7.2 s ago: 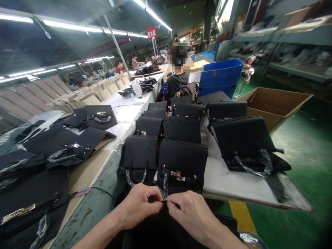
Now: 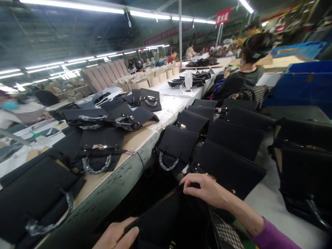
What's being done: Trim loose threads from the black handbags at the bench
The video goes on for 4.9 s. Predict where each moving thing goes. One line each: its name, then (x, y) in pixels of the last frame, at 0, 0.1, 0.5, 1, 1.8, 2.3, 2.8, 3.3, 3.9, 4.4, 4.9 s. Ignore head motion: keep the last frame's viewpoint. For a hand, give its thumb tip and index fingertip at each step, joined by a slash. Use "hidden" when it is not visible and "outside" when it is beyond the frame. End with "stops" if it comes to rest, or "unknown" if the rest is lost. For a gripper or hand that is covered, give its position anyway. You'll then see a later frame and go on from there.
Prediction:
black handbag: (174, 223) (171, 222) (169, 222) (173, 222) (175, 226) (178, 223) (181, 217) (182, 217) (180, 219) (180, 224) (190, 217)
right hand: (185, 190)/(187, 193) (183, 187)/(185, 191) (180, 183)/(184, 189) (183, 187)/(187, 193) (186, 189)/(190, 195) (188, 188)/(191, 195) (189, 189)/(191, 194) (189, 190)/(192, 194) (188, 188)/(190, 193) (190, 191)/(193, 196) (197, 196)/(196, 196)

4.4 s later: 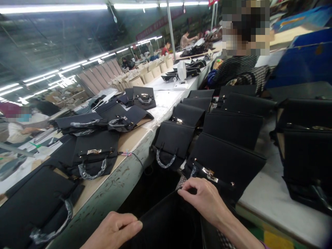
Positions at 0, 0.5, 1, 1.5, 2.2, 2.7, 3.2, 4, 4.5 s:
black handbag: (169, 225) (180, 216) (189, 211) (197, 211) (196, 206) (197, 212) (198, 215) (200, 213) (199, 211)
left hand: (143, 220)/(126, 240) (183, 196)/(182, 194) (184, 196)/(182, 195) (186, 196)/(183, 196) (186, 194)/(184, 194) (187, 198)/(186, 198) stops
right hand: (181, 189)/(184, 194) (188, 194)/(187, 194) (199, 194)/(200, 196) (206, 188)/(204, 192) (200, 186)/(206, 190) (206, 196)/(209, 199) (208, 194)/(208, 197) (203, 190)/(203, 195) (205, 190)/(202, 192)

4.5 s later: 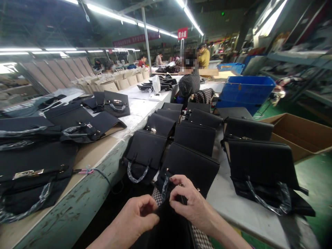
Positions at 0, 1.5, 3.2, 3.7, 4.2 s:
black handbag: (169, 230) (161, 232) outside outside outside
left hand: (157, 218)/(156, 217) (154, 204)/(152, 209) (142, 229)/(145, 233) (140, 226)/(156, 219) (146, 225)/(158, 216)
right hand: (174, 203)/(172, 206) (170, 200)/(170, 194) unknown

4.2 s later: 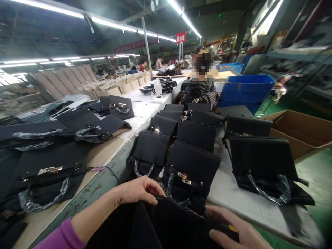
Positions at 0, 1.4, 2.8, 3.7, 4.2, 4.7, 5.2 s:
black handbag: (161, 227) (146, 227) (145, 223) (146, 224) (150, 225) (149, 227) (156, 231)
left hand: (156, 207)/(166, 200) (154, 209)/(156, 197) (152, 203)/(153, 201) (154, 202)/(156, 198) (156, 201)/(158, 201) (165, 202)/(166, 201) (155, 198)/(155, 201)
right hand: (210, 228)/(203, 210) (163, 199)/(165, 206) (165, 201)/(167, 205) (165, 201)/(166, 205) (169, 202)/(169, 205) (168, 200)/(168, 196) (193, 217)/(188, 216)

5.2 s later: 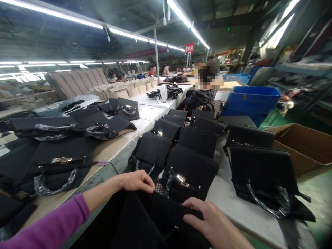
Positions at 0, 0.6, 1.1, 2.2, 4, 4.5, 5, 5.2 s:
black handbag: (153, 223) (158, 217) (159, 221) (161, 220) (163, 222) (155, 225) (147, 229) (159, 229)
left hand: (154, 193)/(153, 196) (158, 197)/(162, 194) (156, 203)/(159, 199) (157, 203)/(161, 198) (165, 204)/(155, 208) unknown
right hand: (188, 214)/(183, 212) (187, 211)/(182, 213) (186, 221)/(183, 217) (191, 214)/(185, 212) (188, 213)/(187, 227) unknown

